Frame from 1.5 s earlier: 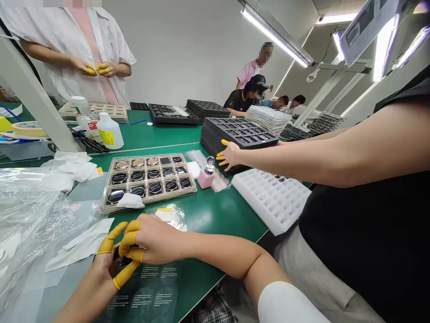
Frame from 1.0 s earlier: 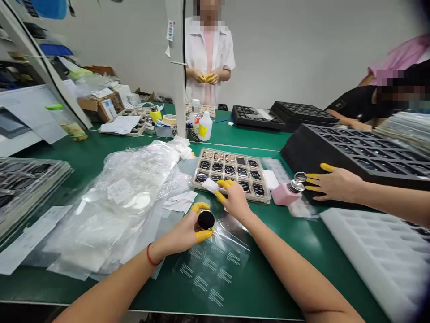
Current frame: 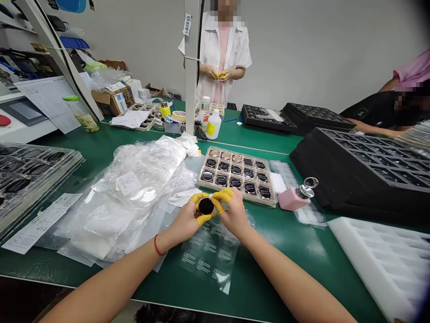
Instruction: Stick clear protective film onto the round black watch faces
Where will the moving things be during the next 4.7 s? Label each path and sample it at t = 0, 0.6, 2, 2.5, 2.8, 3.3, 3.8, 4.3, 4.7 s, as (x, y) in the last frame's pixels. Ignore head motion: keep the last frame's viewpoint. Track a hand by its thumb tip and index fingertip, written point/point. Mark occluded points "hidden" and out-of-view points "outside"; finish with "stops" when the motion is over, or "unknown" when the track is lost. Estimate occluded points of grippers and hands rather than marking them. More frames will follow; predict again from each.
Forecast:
round black watch face: (206, 206) (206, 206) (214, 223) (211, 215) (211, 215) (211, 215) (211, 215) (211, 214) (212, 217)
clear printed film sheet: (210, 253) (211, 242) (212, 265) (211, 266) (210, 265) (210, 266) (211, 266) (212, 265) (214, 272)
left hand: (213, 214)/(210, 198) (211, 213)/(208, 196) (216, 234)/(220, 214) (217, 227)/(218, 206) (216, 227)/(217, 206) (217, 228)/(218, 207) stops
right hand: (215, 198)/(211, 198) (218, 204)/(216, 204) (237, 185)/(234, 184) (217, 209)/(217, 210) (217, 209)/(216, 210) (218, 209)/(217, 210) (219, 210)/(217, 211) (230, 208)/(229, 202) (239, 217)/(237, 206)

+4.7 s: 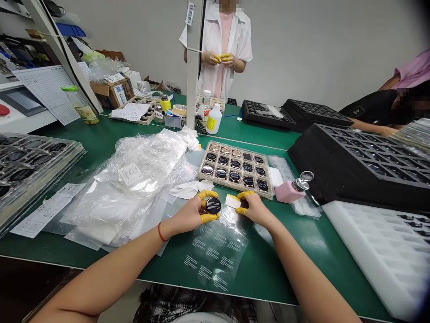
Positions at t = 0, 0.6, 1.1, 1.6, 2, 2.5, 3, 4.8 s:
round black watch face: (213, 205) (212, 205) (213, 208) (211, 203) (212, 203) (212, 204) (210, 200) (248, 156)
clear printed film sheet: (214, 254) (211, 257) (210, 254) (209, 253) (209, 250) (206, 253) (204, 252) (209, 243)
small white and yellow scraper card: (233, 201) (211, 206) (214, 201) (211, 214) (226, 199) (215, 214) (234, 196) (240, 200)
left hand: (220, 217)/(219, 198) (218, 215)/(217, 197) (220, 217)/(220, 200) (217, 216)/(216, 197) (218, 216)/(218, 197) (216, 217)/(217, 199) (216, 212)/(215, 194) (213, 197)/(207, 187)
right hand: (238, 208)/(236, 197) (220, 208)/(215, 206) (225, 202)/(216, 200) (223, 216)/(213, 214) (235, 201)/(229, 200) (230, 213)/(216, 213) (239, 198)/(235, 191) unknown

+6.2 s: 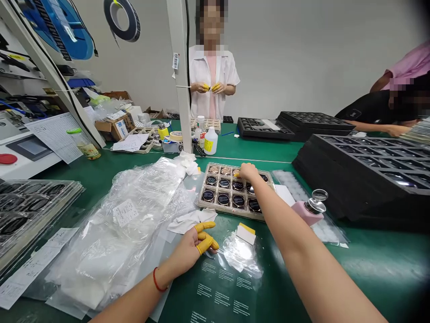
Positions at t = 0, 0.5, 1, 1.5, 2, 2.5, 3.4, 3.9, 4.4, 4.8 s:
round black watch face: (237, 173) (223, 197) (214, 252) (212, 246) (216, 253) (214, 245) (209, 234) (199, 224) (205, 229) (205, 231)
clear printed film sheet: (225, 289) (224, 303) outside outside outside (226, 315) (226, 296) (225, 255) (227, 257) (225, 262)
small white wiping cloth: (207, 215) (207, 215) (207, 215) (207, 215) (207, 216) (216, 241) (226, 220) (235, 235) stops
left hand: (216, 237)/(215, 226) (214, 237)/(214, 222) (224, 265)/(223, 229) (223, 264)/(221, 233) (223, 272)/(225, 243) (222, 259)/(222, 235) (218, 246)/(211, 224) (210, 237)/(200, 215) (212, 242)/(205, 219) (213, 243)/(206, 220)
right hand: (238, 174)/(242, 171) (223, 198)/(217, 194) (222, 246)/(219, 244) (221, 247)/(219, 249) (211, 223)/(209, 223) (218, 247)/(210, 247) (237, 228)/(233, 219) (239, 232)/(237, 220) (247, 231)/(242, 220) (246, 224)/(244, 219)

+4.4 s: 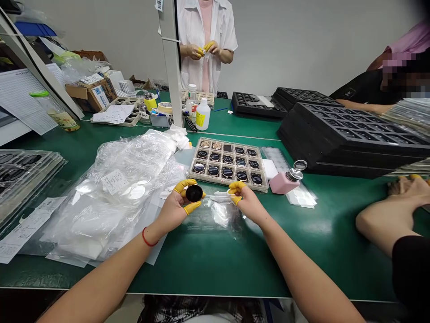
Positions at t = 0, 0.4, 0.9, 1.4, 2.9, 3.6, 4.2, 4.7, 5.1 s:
round black watch face: (194, 193) (194, 194) (194, 194) (193, 192) (202, 205) (202, 205) (203, 205) (204, 206) (205, 210)
clear printed film sheet: (214, 215) (212, 219) (213, 218) (207, 220) (209, 239) (210, 239) (210, 240) (211, 244) (209, 251)
small white and yellow scraper card: hidden hidden hidden hidden hidden hidden (228, 195) (218, 197) (208, 198)
left hand: (201, 202)/(195, 185) (202, 203)/(196, 185) (201, 203)/(196, 185) (202, 199)/(194, 183) (209, 215)/(208, 196) (209, 215)/(208, 196) (209, 216)/(208, 197) (213, 218)/(210, 199) (212, 221)/(213, 206)
right hand: (233, 195)/(229, 187) (233, 190)/(231, 186) (232, 193)/(228, 193) (229, 198)/(228, 198) (207, 199)/(207, 202) (208, 199)/(209, 202) (221, 195)/(221, 192) (225, 200)/(219, 195) (214, 201)/(209, 201)

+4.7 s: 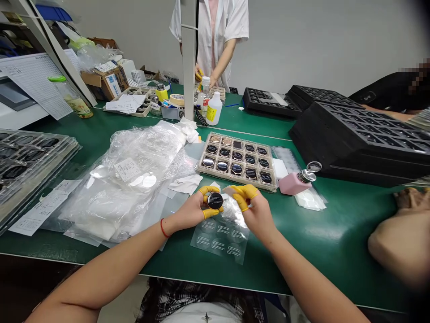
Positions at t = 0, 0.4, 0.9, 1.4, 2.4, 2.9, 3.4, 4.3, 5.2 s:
clear printed film sheet: (220, 237) (217, 243) (216, 245) (216, 239) (213, 242) (214, 238) (218, 239) (220, 245) (218, 243)
small white and yellow scraper card: (230, 191) (219, 192) (214, 206) (214, 206) (213, 211) (219, 207) (231, 192) (222, 208) (244, 196)
right hand: (235, 195)/(229, 190) (224, 196)/(219, 195) (225, 205)/(214, 206) (224, 208)/(216, 206) (225, 212)/(214, 212) (233, 207)/(219, 206) (235, 194)/(232, 194) (231, 207)/(222, 209) (219, 195)/(217, 179)

